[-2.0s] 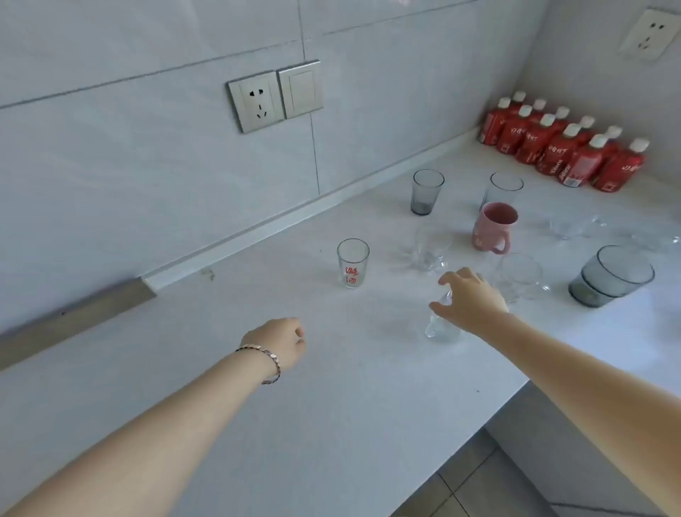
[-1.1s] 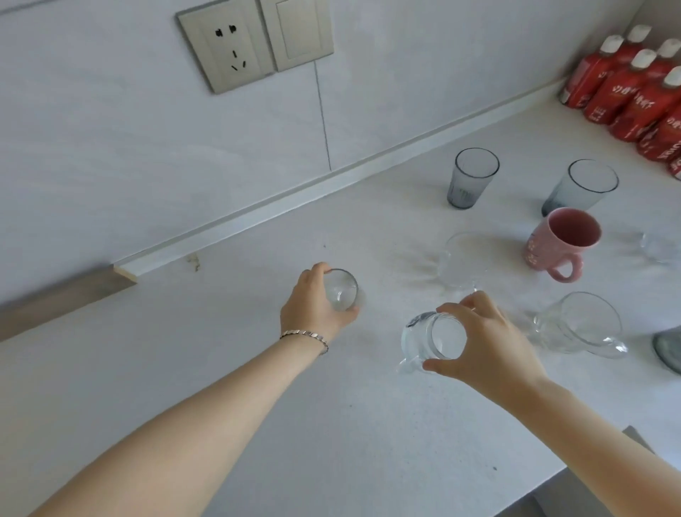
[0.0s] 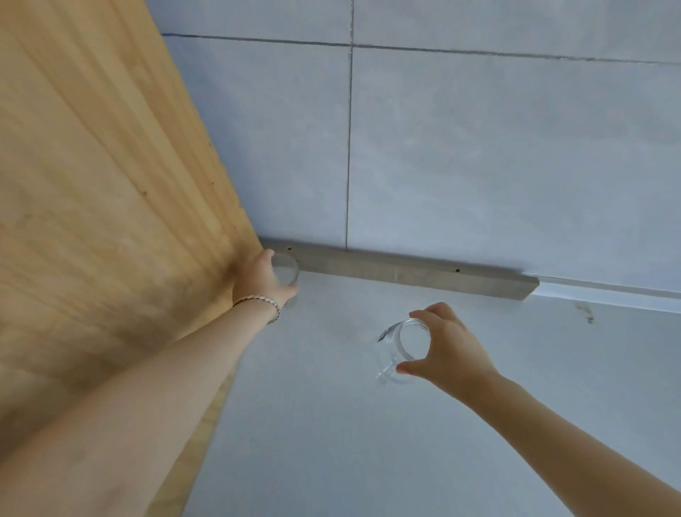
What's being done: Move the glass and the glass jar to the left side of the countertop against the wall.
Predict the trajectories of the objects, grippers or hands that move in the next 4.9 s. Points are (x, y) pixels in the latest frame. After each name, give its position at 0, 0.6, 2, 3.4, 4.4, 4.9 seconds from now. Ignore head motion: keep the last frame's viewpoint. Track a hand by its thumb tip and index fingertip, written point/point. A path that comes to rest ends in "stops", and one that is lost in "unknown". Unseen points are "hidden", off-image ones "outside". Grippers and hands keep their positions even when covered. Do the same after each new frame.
glass jar with handle: (403, 346) (317, 275) hidden hidden (310, 270) (310, 270)
clear glass mug: outside outside outside outside (381, 282) (371, 271)
clear glass mug: outside outside outside outside (509, 387) (420, 279)
left hand: (298, 287)/(273, 253) (289, 272)/(272, 237) outside outside (386, 302)/(377, 262) (380, 290)/(369, 244)
right hand: (392, 367)/(407, 311) (314, 282)/(313, 242) outside outside (472, 401)/(498, 342) (394, 294)/(425, 267)

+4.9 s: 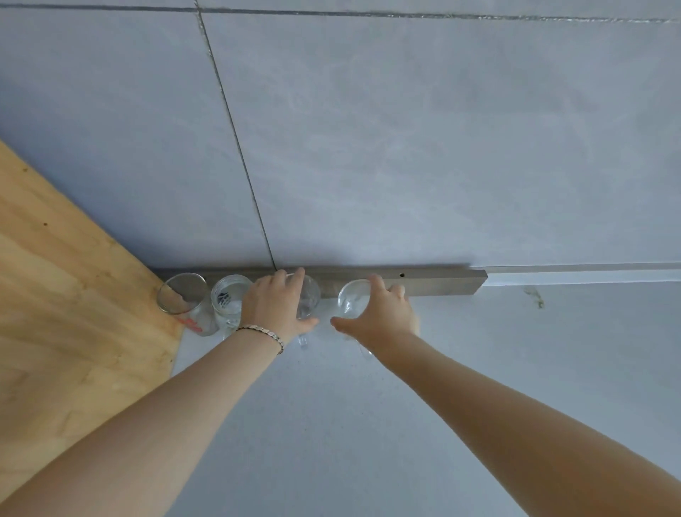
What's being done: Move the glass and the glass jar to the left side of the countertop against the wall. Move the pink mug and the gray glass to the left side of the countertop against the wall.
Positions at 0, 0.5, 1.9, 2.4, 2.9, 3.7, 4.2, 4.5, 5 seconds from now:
clear glass mug: (356, 304) (343, 300) hidden hidden hidden (342, 302) stops
pink mug: outside outside outside outside outside outside (466, 350) (403, 302) (397, 304)
gray ribbed glass: outside outside outside outside outside outside (356, 455) (304, 447) (275, 446)
left hand: (319, 315)/(300, 261) (319, 314)/(299, 258) outside outside outside outside (392, 502)/(348, 420) (336, 481)/(294, 423) (307, 477)/(259, 420)
right hand: (333, 319)/(366, 279) (342, 327)/(361, 292) outside outside outside outside (447, 364)/(466, 317) (382, 309)/(414, 283) (377, 327)/(401, 310)

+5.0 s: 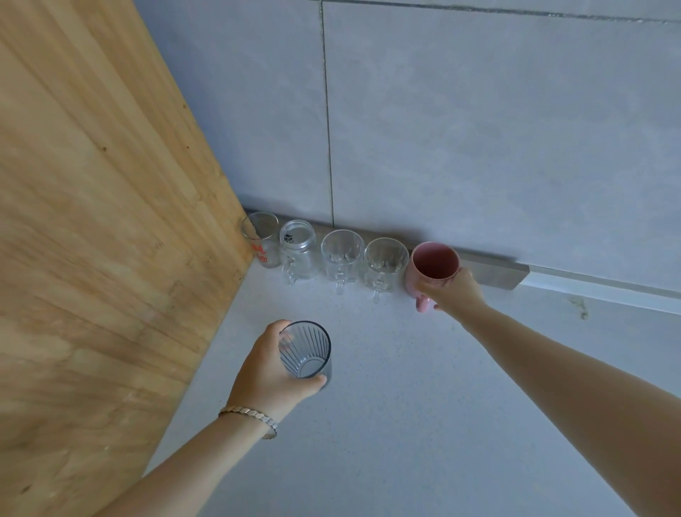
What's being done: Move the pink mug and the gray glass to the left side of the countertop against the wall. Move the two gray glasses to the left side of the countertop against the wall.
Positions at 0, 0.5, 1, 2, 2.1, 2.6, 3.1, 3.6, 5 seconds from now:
gray ribbed glass: (305, 353) (253, 280) (253, 272) hidden hidden hidden hidden hidden (246, 268)
gray ribbed glass: outside outside outside outside outside outside outside outside (282, 320)
wide gray banded glass: outside outside outside outside outside outside outside outside (412, 408)
left hand: (325, 377)/(298, 327) (263, 292)/(246, 255) (260, 292)/(256, 255) outside outside outside outside outside (298, 340)/(275, 303)
right hand: (408, 287)/(435, 282) (430, 357)/(434, 346) (438, 370)/(440, 357) outside outside outside outside outside (387, 440)/(415, 341)

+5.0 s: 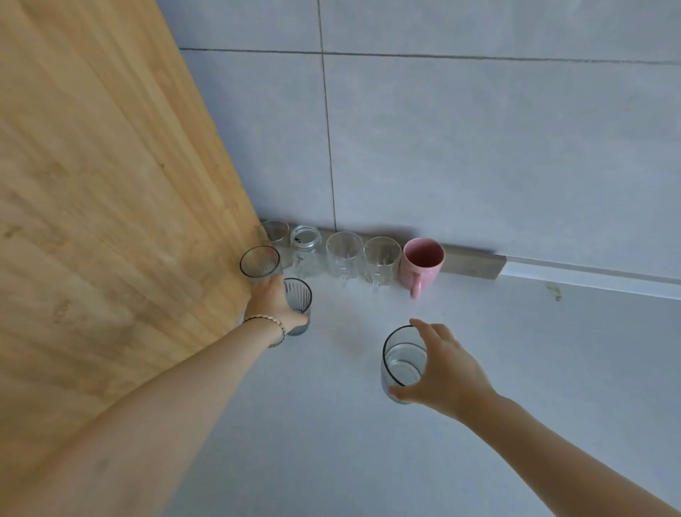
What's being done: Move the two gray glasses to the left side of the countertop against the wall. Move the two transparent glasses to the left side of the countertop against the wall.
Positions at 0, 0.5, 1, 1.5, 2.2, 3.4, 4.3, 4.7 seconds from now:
gray ribbed glass: (262, 269) (262, 269) (255, 286) (253, 278) hidden hidden hidden (253, 285)
gray ribbed glass: (296, 305) (300, 291) (292, 291) stops
wide gray banded glass: (406, 362) (339, 292) (336, 290) stops
left hand: (310, 319)/(289, 291) (309, 306)/(292, 265) (273, 299)/(256, 294) (261, 321)/(265, 293) outside outside outside outside
right hand: (387, 388)/(407, 312) (319, 306)/(348, 258) (310, 303)/(347, 258) (357, 337)/(371, 313) outside unknown

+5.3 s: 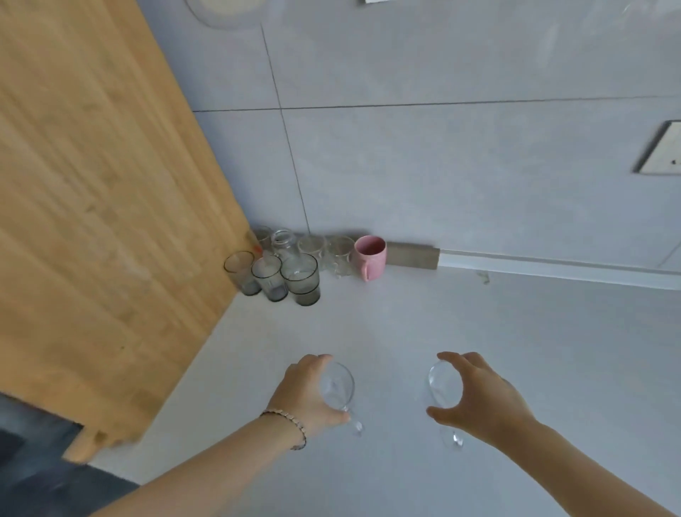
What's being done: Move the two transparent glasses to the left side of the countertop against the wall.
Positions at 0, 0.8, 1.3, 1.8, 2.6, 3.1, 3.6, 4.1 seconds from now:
clear glass mug: (336, 388) (336, 292) (334, 285) stops
clear glass mug: (446, 389) (361, 289) (360, 286) (362, 291) stops
left hand: (353, 413)/(334, 356) (328, 299)/(347, 269) (327, 288)/(343, 256) (455, 361)/(458, 360) outside unknown
right hand: (423, 405)/(434, 348) (348, 297)/(371, 276) (348, 299)/(378, 270) (516, 411)/(517, 402) unknown

